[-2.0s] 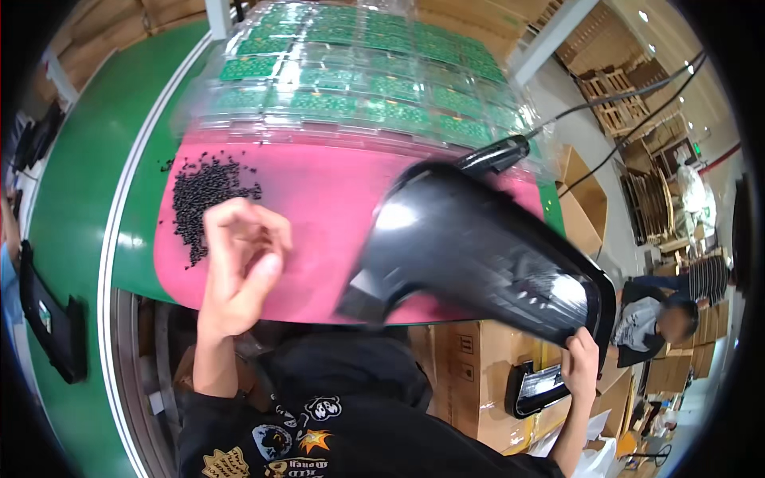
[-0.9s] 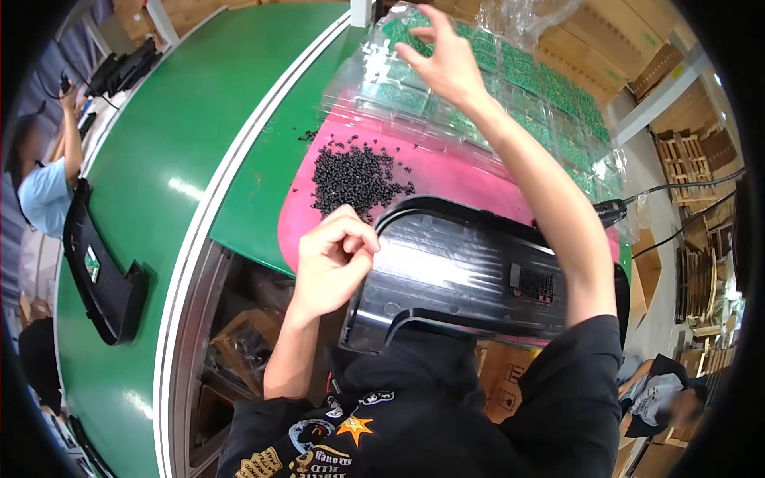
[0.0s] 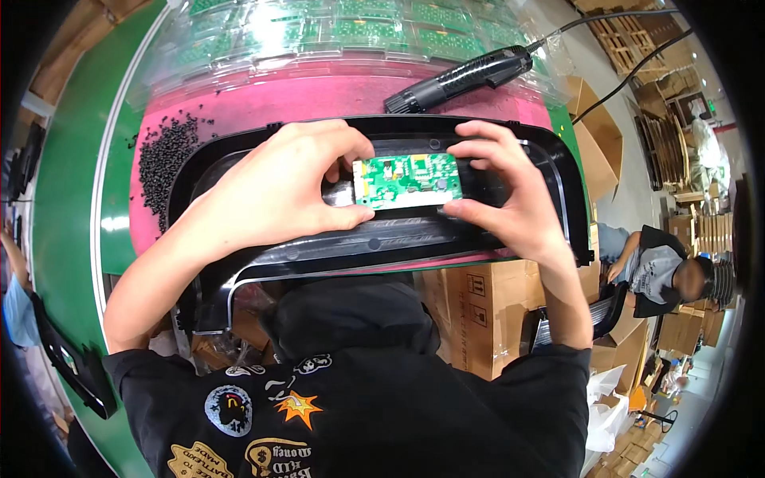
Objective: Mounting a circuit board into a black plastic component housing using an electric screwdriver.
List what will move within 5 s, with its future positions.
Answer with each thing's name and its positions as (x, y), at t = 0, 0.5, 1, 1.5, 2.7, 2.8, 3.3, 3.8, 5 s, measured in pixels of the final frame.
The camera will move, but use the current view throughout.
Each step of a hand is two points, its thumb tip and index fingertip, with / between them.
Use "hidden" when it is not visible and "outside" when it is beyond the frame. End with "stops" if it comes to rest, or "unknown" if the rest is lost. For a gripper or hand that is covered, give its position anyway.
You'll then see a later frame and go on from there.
black electric screwdriver: (460, 80) (460, 80) (460, 80) (460, 80) (534, 156) (546, 191) (545, 231) (529, 222) (545, 168)
handful of small black screws: hidden hidden hidden (187, 153) (394, 178) (400, 192) (383, 182) (381, 181) hidden
left hand: (357, 207)/(365, 153) (356, 209)/(363, 159) (356, 208)/(357, 150) (183, 169)/(188, 138) (379, 163)/(391, 145) (389, 177)/(401, 168) (371, 189)/(384, 176) (370, 188)/(379, 172) (365, 183)/(365, 173)
right hand: (452, 207)/(458, 151) (447, 207)/(453, 162) (448, 207)/(458, 143) (561, 68)/(558, 59) (730, 188)/(671, 71) (731, 258)/(695, 126) (675, 386)/(695, 243) (661, 385)/(684, 227) (688, 217)/(627, 119)

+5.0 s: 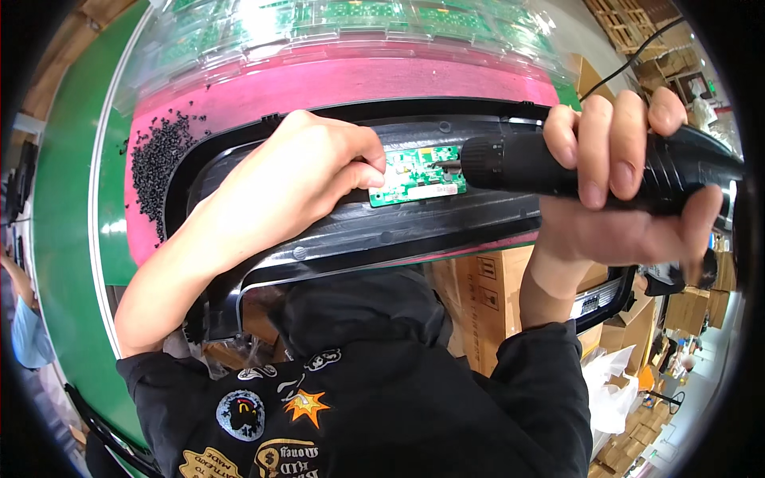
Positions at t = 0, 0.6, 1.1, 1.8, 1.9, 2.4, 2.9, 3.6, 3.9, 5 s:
black electric screwdriver: (586, 165) (569, 198) (570, 204) (583, 102) (581, 99) (555, 73) (556, 56) (584, 191) (555, 92) (481, 46)
left hand: (376, 176)/(375, 165) (395, 181)/(400, 179) (389, 180)/(398, 175) (384, 162)/(371, 157) (388, 179)/(380, 166) (373, 187)/(374, 174) (379, 183)/(382, 172) (395, 185)/(397, 185) (355, 214)/(362, 194) (339, 162)/(345, 161)
right hand: (716, 221)/(666, 116) (700, 344)/(698, 181) (690, 363)/(704, 200) (638, 80)/(561, 40) (632, 74)/(556, 36) (625, 78)/(573, 54) (580, 32)/(513, 29) (724, 312)/(717, 169) (666, 120)/(525, 19) (415, 5)/(383, 23)

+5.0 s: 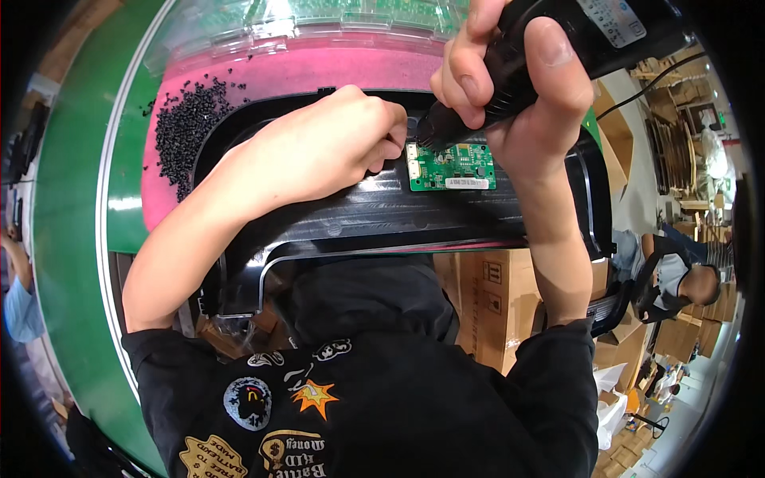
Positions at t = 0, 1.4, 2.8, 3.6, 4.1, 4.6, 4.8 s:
black electric screwdriver: (532, 57) (598, 178) (585, 159) (565, 150) (598, 207) (622, 171) (618, 167)
handful of small black screws: hidden (449, 154) hidden hidden (446, 190) hidden hidden
left hand: (381, 145)/(385, 145) (430, 141)/(429, 145) (442, 177)/(452, 123) (404, 141)/(406, 135) (432, 198)/(441, 163) (416, 183)/(430, 148) (416, 178)/(428, 147)
right hand: (514, 15)/(464, 21) (717, 295)/(702, 166) (691, 205)/(571, 77) (641, 196)/(498, 88) (708, 290)/(664, 154) (688, 186)/(626, 123) (686, 179)/(620, 120)

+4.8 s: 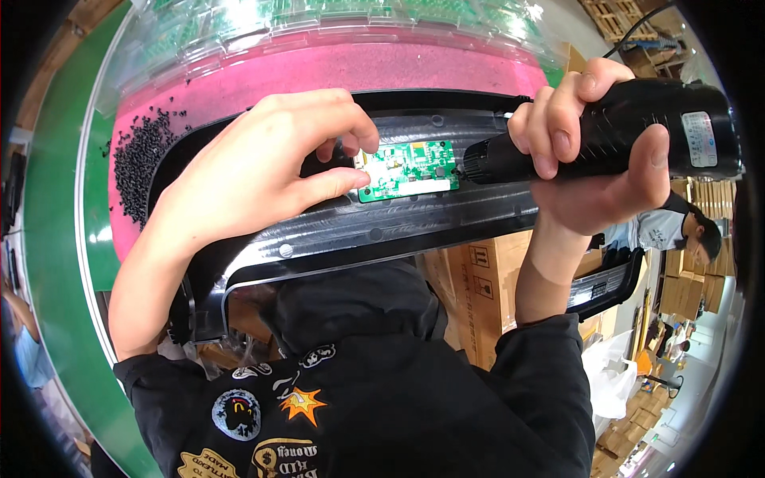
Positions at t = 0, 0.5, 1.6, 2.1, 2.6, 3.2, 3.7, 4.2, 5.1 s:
black plastic housing: (359, 197) (359, 197) (345, 173) hidden hidden hidden (71, 397) stops
black plastic housing: (602, 288) (602, 288) (602, 288) (592, 294) (587, 288) (617, 165) (403, 198) (393, 190) (389, 186)
green circuit board: (406, 171) (406, 171) (343, 175) hidden hidden hidden (62, 381) stops
green circuit board: hidden hidden hidden hidden hidden hidden hidden outside (180, 13)
black electric screwdriver: (592, 135) (581, 120) (524, 81) stops
left hand: (357, 180)/(365, 145) (347, 148)/(356, 123) (189, 349)/(163, 331) unknown
right hand: (677, 143)/(584, 78) (653, 124)/(552, 64) (701, 219)/(707, 191) (602, 245)/(611, 258) (578, 274)/(581, 282) (597, 277)/(601, 285) (510, 171)/(526, 131) (190, 2)/outside (170, 23)/(166, 4)

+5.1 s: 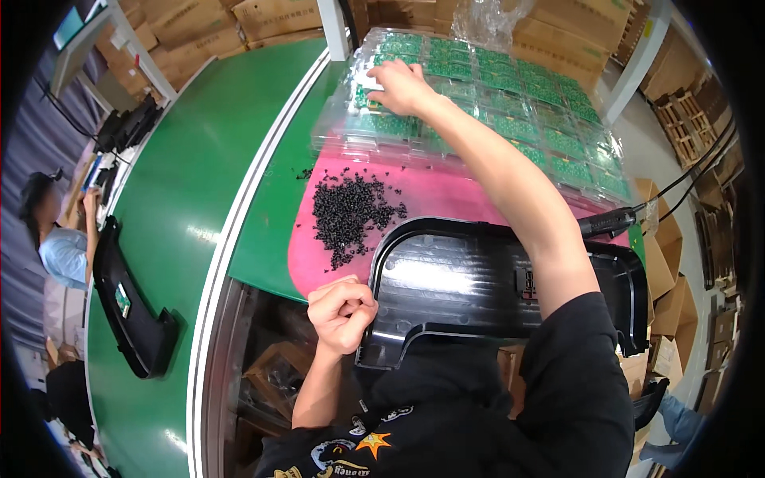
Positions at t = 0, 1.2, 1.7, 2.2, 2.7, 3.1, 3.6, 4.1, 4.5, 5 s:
black plastic housing: (496, 284) (477, 285) stops
green circuit board: (380, 93) (546, 233) (525, 267) stops
black electric screwdriver: (598, 223) (598, 223) (598, 223) (598, 223) (598, 223) (584, 179) (611, 218) (608, 239) (616, 269) (605, 273)
left hand: (368, 301)/(368, 299) (528, 235)/(543, 202) (489, 279)/(499, 245) (484, 277)/(495, 246) (486, 281)/(508, 232) (491, 256)/(498, 229) (514, 261)/(524, 233) (509, 269)/(512, 251) (508, 243)/(517, 242) (509, 259)/(523, 256)
right hand: (372, 97)/(369, 78) (572, 256)/(590, 204) (545, 289)/(553, 254) (543, 288)/(550, 252) (616, 218)/(622, 197) (606, 159)/(630, 144) (678, 186)/(644, 160) (663, 209)/(642, 197) (691, 291)/(670, 236) (683, 336)/(677, 267)

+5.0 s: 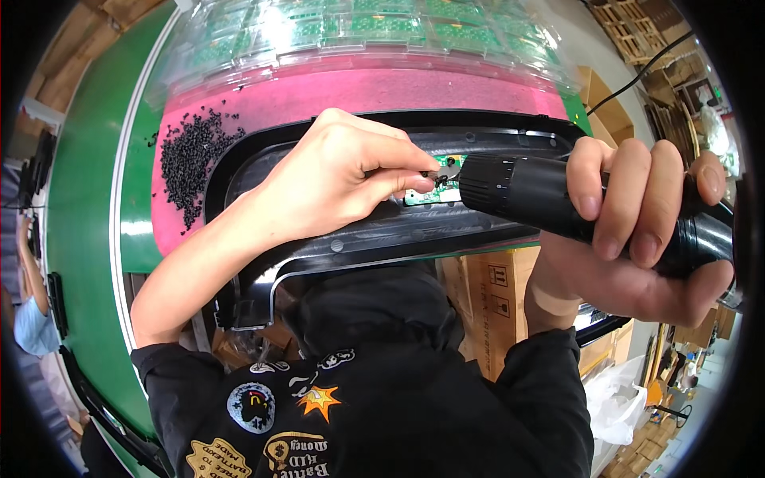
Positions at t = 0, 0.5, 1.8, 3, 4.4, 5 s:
black electric screwdriver: (586, 203) (612, 172) (566, 118) (523, 104) (506, 175) (509, 190)
left hand: (413, 176)/(433, 168) (410, 164)/(404, 163) (409, 196)/(394, 183) (404, 125)/(379, 119) (410, 177)/(411, 157) (411, 181)/(411, 165)
right hand: (713, 324)/(713, 201) (720, 210)/(689, 123) (649, 105)/(590, 55) (587, 58)/(515, 37) (716, 276)/(681, 127) (700, 316)/(688, 159)

